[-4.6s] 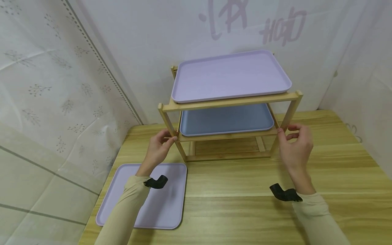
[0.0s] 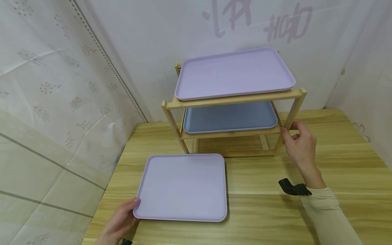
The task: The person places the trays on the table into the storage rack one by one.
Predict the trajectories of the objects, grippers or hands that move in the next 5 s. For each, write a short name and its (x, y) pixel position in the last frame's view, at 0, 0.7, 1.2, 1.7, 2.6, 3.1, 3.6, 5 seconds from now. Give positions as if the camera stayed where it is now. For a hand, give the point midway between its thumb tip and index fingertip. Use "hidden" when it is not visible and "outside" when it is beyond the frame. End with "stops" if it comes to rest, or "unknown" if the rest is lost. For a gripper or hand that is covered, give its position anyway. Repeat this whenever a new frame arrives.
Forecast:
light purple plastic tray: hidden (213, 186) (230, 186) (231, 169) (232, 157) (232, 155) (232, 148) (231, 143)

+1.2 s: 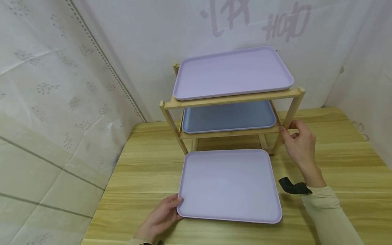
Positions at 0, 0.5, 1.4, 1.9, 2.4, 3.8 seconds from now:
light purple plastic tray: (229, 185) (230, 169) (231, 156) (231, 154) (231, 148) (230, 142)
left hand: (182, 198) (187, 185) (190, 173) (196, 184) (198, 174) (199, 154)

